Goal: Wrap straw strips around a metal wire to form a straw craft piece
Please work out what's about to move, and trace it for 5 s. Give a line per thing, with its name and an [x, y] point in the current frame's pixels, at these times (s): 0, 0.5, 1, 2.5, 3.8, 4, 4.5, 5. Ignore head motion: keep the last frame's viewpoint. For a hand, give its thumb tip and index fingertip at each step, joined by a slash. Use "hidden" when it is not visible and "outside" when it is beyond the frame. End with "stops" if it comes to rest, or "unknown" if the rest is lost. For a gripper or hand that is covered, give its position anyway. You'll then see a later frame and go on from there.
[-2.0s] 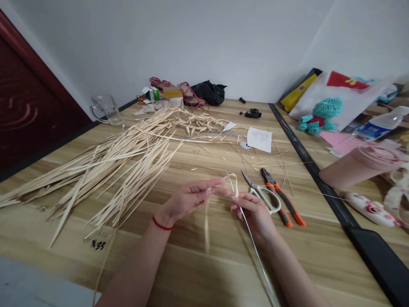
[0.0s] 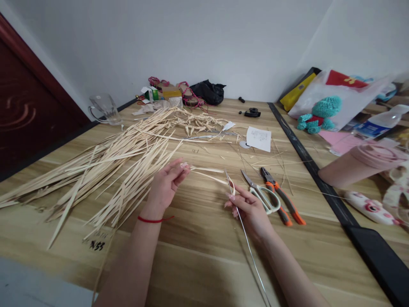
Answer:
thin metal wire: [246, 239] [246, 239] [244, 239] [241, 242] [216, 236] stops
pale straw strip: [189, 168] [190, 168] [204, 174] [223, 189] [215, 187] [224, 184] [215, 189] [217, 187]
left hand: [183, 168]/[183, 160] [183, 169]/[182, 160] [204, 180]/[202, 168] [230, 198]/[232, 195] [230, 196]/[228, 198] [227, 195]/[228, 197] [222, 193]/[226, 197] [227, 198]/[226, 201]
right hand: [231, 197]/[229, 185] [231, 197]/[229, 185] [228, 199]/[227, 184] [228, 202]/[226, 186] [231, 197]/[229, 192] [232, 196]/[229, 192] [230, 199]/[228, 187] [226, 204]/[222, 197]

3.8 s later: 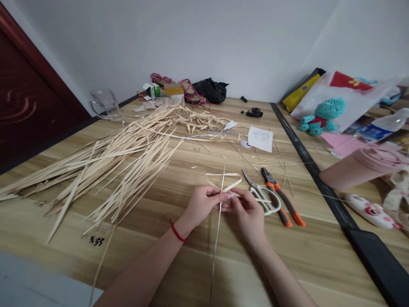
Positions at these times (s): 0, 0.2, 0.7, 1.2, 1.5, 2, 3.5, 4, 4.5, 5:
thin metal wire: [217, 235] [216, 234] [214, 233] [214, 236] [208, 235] [202, 234] [209, 233] [201, 226] [203, 221] [205, 215]
pale straw strip: [216, 186] [225, 183] [216, 188] [219, 186] [219, 189] [224, 210] [233, 243] [235, 243] [229, 247] [232, 247]
left hand: [231, 195]/[229, 198] [228, 194]/[229, 196] [223, 192]/[227, 196] [228, 197]/[227, 200] [225, 194]/[221, 201] [214, 184]/[215, 187] [225, 192]/[224, 198] [221, 188]/[224, 191] [225, 190]/[224, 198] [223, 188]/[229, 197]
right hand: [232, 196]/[230, 192] [233, 195]/[230, 191] [231, 198]/[229, 186] [227, 203]/[222, 196] [231, 200]/[231, 204] [229, 223]/[230, 227] [223, 210]/[220, 217] [221, 211]/[220, 220] [222, 204]/[217, 212] [222, 203]/[219, 212]

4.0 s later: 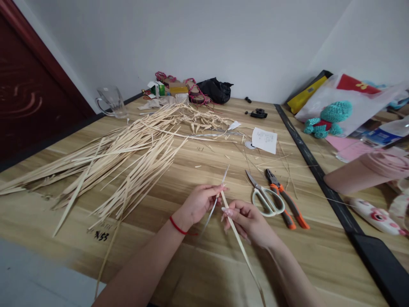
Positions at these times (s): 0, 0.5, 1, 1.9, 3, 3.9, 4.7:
thin metal wire: [206, 224] [207, 219] [210, 214] [213, 214] [210, 218] [223, 206] [235, 204]
pale straw strip: [240, 243] [234, 246] [236, 246] [234, 247] [240, 249] [258, 246] [268, 252]
left hand: [226, 188]/[229, 191] [230, 190]/[229, 198] [228, 187]/[234, 197] [228, 188]/[231, 197] [224, 185]/[229, 192] [238, 201]/[242, 199] [239, 207]/[240, 215]
right hand: [226, 210]/[225, 219] [228, 203]/[222, 212] [227, 203]/[223, 212] [226, 203]/[222, 213] [235, 199]/[228, 209] [245, 191]/[236, 195] [245, 191]/[235, 189]

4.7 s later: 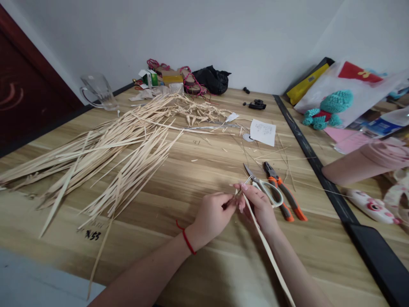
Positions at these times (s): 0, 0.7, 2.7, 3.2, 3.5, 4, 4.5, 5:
thin metal wire: [233, 200] [213, 211] [215, 165] [218, 168] [241, 169] [240, 175] [251, 169] [246, 170]
pale straw strip: [267, 248] [223, 144] [189, 78] [197, 85] [221, 87] [212, 80] [216, 71] [279, 86]
left hand: [237, 202]/[238, 210] [228, 188]/[228, 196] [225, 108]/[228, 122] [233, 114]/[237, 125] [264, 127]/[259, 149] [265, 121]/[257, 142] [239, 110]/[226, 95] [260, 131]/[256, 121]
right hand: [243, 185]/[233, 184] [235, 186]/[227, 197] unknown

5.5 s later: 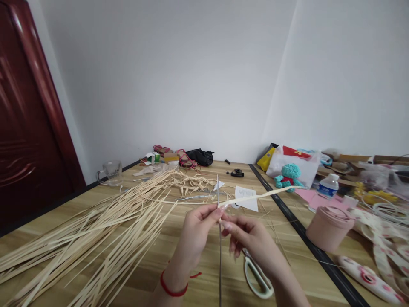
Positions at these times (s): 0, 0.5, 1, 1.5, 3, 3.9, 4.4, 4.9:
thin metal wire: [220, 241] [222, 240] [218, 243] [219, 249] [230, 256] stops
pale straw strip: [259, 196] [282, 202] [284, 192] [295, 203] [307, 213] [306, 213] [301, 212] [305, 212]
left hand: [223, 208]/[228, 218] [232, 215]/[230, 208] [239, 221]/[238, 219] [241, 223]/[238, 212] [255, 238]/[252, 220] [257, 240]/[254, 227] [255, 237]/[253, 223] [254, 236]/[252, 222]
right hand: [224, 222]/[221, 225] [285, 202]/[278, 195] [313, 204]/[293, 190] [302, 207]/[307, 196] [329, 213]/[342, 205] [330, 214]/[348, 207] [319, 212]/[332, 205] [326, 212]/[342, 205]

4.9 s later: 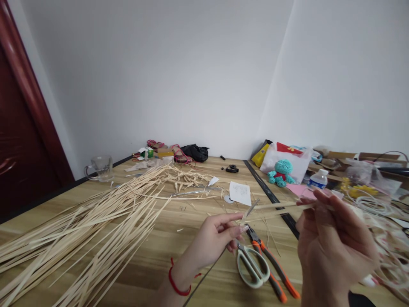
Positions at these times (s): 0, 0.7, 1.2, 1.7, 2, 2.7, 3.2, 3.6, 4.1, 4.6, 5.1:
pale straw strip: [297, 206] [297, 205] [292, 203] [291, 203] [295, 205] [288, 202] [289, 203] [291, 199] stops
left hand: [247, 230]/[245, 216] [248, 231]/[249, 222] [245, 228]/[246, 222] [245, 227]/[245, 220] [246, 227]/[246, 220] [244, 224]/[243, 219] [244, 225]/[243, 220] [244, 222]/[242, 220] [238, 220]/[239, 217] [238, 221]/[237, 212] [239, 222]/[238, 212]
right hand: [319, 205]/[335, 198] [317, 207]/[331, 202] [311, 206]/[322, 202] [311, 207]/[324, 203] [315, 208]/[332, 205] [304, 207]/[315, 203] [304, 208]/[314, 204] [289, 213]/[290, 204] [302, 213]/[298, 209] stops

